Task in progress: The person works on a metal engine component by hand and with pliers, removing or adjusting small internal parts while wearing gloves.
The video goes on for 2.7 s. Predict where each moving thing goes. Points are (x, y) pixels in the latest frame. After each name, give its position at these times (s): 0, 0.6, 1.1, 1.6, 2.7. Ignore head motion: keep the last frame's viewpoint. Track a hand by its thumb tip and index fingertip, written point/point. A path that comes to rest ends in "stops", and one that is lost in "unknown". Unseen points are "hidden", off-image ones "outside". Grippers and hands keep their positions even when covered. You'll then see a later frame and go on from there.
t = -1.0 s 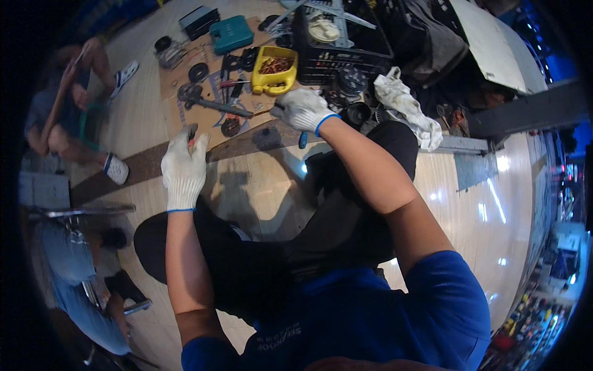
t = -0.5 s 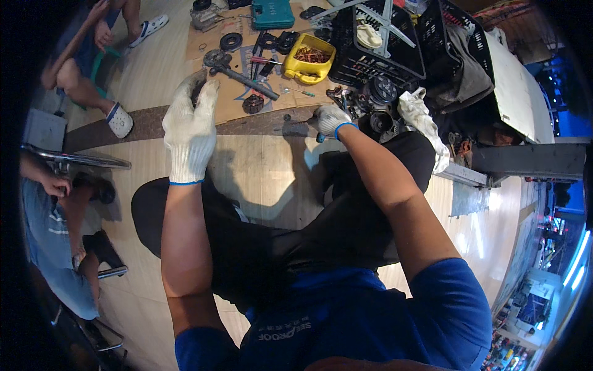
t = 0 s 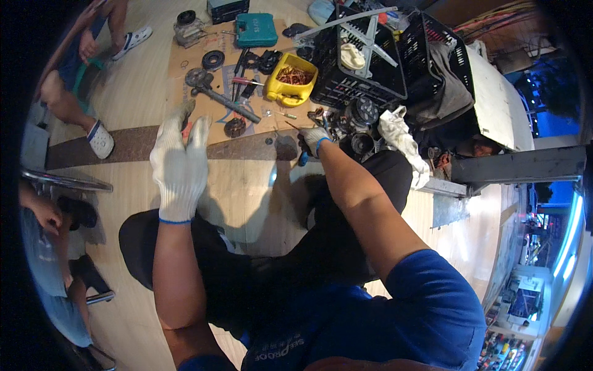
thin copper wire: (293, 127) (274, 117) (262, 150) (257, 148) (249, 139)
left hand: (200, 120)/(184, 105) (217, 125)/(204, 108) (246, 159)/(230, 145) (234, 168)/(223, 155) (211, 144)/(196, 130)
right hand: (297, 133)/(300, 137) (287, 118)/(289, 117) (282, 160)/(282, 151) (293, 149)/(291, 145) (297, 133)/(295, 128)

